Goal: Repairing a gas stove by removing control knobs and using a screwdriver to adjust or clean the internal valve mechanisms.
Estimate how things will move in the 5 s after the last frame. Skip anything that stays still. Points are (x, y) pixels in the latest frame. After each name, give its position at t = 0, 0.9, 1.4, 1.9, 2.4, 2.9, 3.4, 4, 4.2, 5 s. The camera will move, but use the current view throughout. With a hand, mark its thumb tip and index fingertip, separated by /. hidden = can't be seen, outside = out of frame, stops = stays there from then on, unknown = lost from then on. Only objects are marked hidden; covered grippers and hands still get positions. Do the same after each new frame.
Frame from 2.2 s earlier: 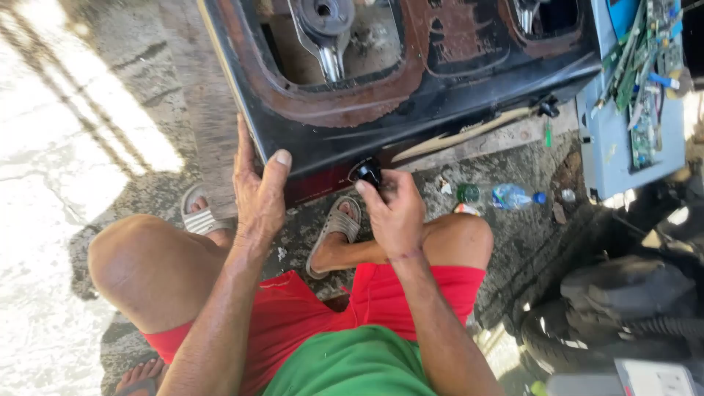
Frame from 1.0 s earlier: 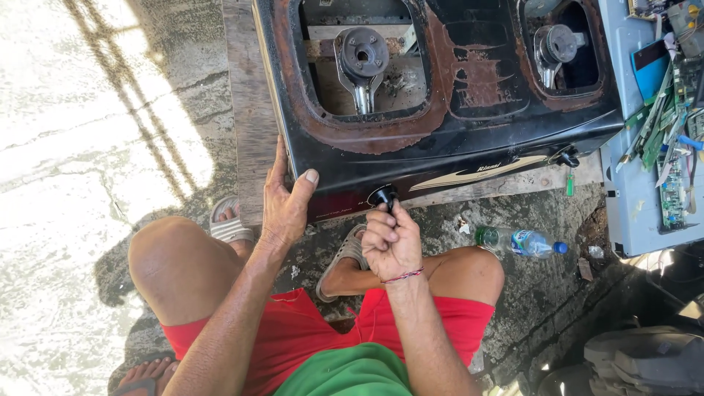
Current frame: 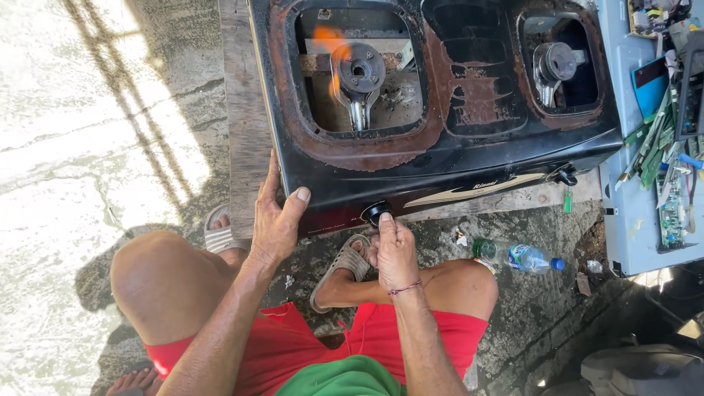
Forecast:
left hand: (308, 188)/(273, 145) (301, 262)/(265, 194) (243, 368)/(245, 356) (406, 289)/(399, 268) (222, 131)/(219, 121) (273, 149)/(265, 124) (276, 157)/(261, 128) (288, 148)/(255, 116) (289, 150)/(258, 117) (291, 154)/(261, 120)
right hand: (388, 213)/(373, 232) (390, 249)/(385, 248) (374, 286)/(375, 272) (382, 272)/(387, 266) (362, 230)/(378, 211) (365, 223)/(374, 211) (367, 221)/(379, 210) (389, 217)/(369, 229) (383, 219)/(378, 223) (380, 210)/(366, 224)

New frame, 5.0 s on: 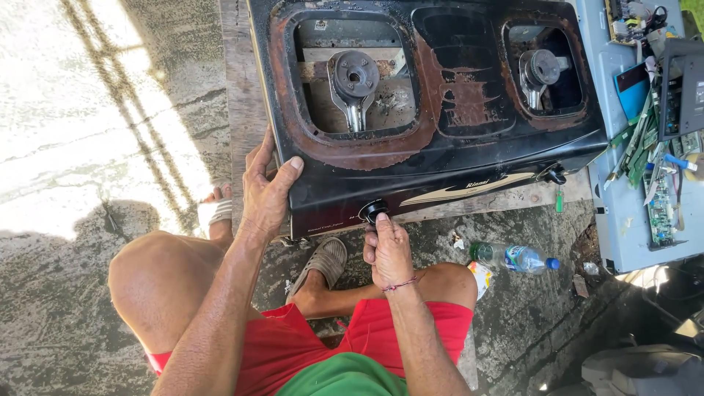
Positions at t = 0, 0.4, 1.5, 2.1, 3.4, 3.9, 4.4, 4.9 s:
left hand: (298, 160)/(269, 129) (296, 158)/(268, 128) (289, 161)/(251, 131) (284, 177)/(248, 131) (307, 161)/(273, 134) (304, 160)/(272, 132) (306, 165)/(273, 130) (307, 168)/(275, 131)
right hand: (383, 213)/(370, 227) (385, 217)/(383, 219) (429, 227)/(407, 238) (546, 191)/(555, 181) (386, 219)/(369, 228) (386, 217)/(379, 217) (379, 214)/(374, 219) (381, 210)/(364, 224)

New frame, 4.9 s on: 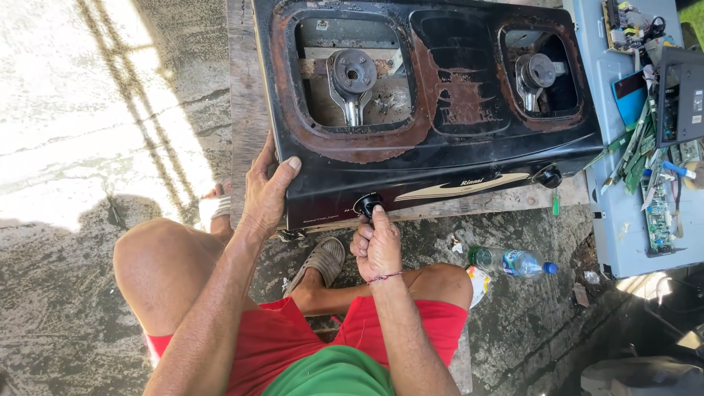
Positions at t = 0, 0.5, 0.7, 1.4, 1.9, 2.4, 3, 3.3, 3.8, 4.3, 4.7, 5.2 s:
left hand: (307, 158)/(278, 125) (304, 156)/(277, 126) (306, 158)/(278, 126) (301, 159)/(272, 129) (495, 328)/(528, 270) unknown
right hand: (380, 204)/(363, 218) (383, 208)/(378, 210) (381, 207)/(370, 214) (390, 203)/(364, 220) (423, 292)/(422, 255) (402, 273)/(381, 284) (382, 226)/(397, 207) (378, 217)/(386, 204) (371, 210)/(383, 203) (373, 214)/(381, 210) (369, 210)/(376, 207) (367, 213)/(373, 213)

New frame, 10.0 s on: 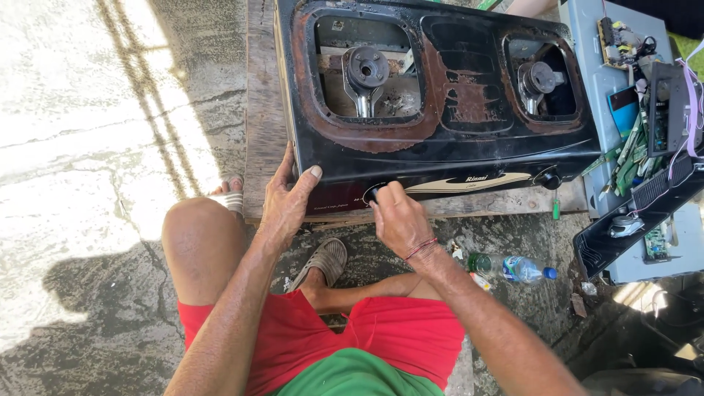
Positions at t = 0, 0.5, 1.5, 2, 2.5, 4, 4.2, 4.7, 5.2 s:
black stove control knob: (374, 195) (374, 193) (389, 205) (389, 205) (389, 205) (389, 205) (389, 205) (391, 197) (391, 198)
black stove control knob: (549, 179) (549, 179) (549, 179) (557, 189) (557, 184) (564, 182) stops
left hand: (322, 166)/(293, 141) (323, 164)/(293, 139) (333, 168)/(298, 144) (343, 178)/(322, 154) (358, 185)/(334, 142) (358, 169)/(314, 135) (357, 162)/(310, 125) (344, 162)/(299, 125) (345, 162)/(300, 126)
right hand: (377, 204)/(383, 204) (374, 203)/(380, 204) (425, 226)/(419, 223) (552, 196)/(558, 193) (546, 194)/(552, 192) (450, 225)/(449, 225) (393, 221)/(407, 207) (391, 208)/(402, 220) (392, 210)/(407, 214)

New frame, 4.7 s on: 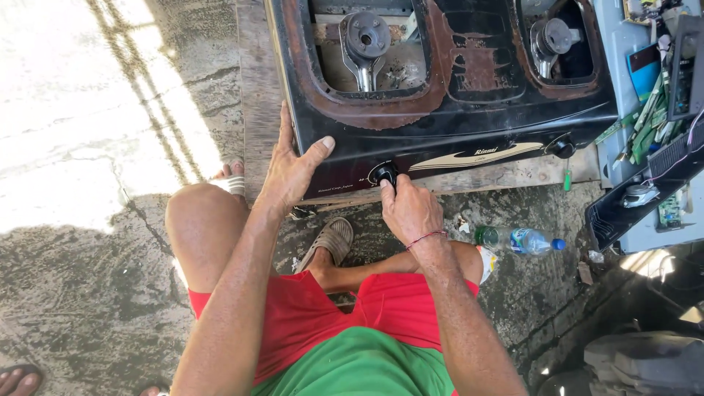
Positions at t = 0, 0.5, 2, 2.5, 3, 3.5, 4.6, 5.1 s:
right hand: (385, 186)/(397, 199) (386, 188)/(402, 192) (391, 180)/(408, 191) (397, 185)/(400, 188) (386, 174)/(393, 183) (386, 208)/(409, 201) (503, 379)/(504, 374) (433, 370)/(442, 360)

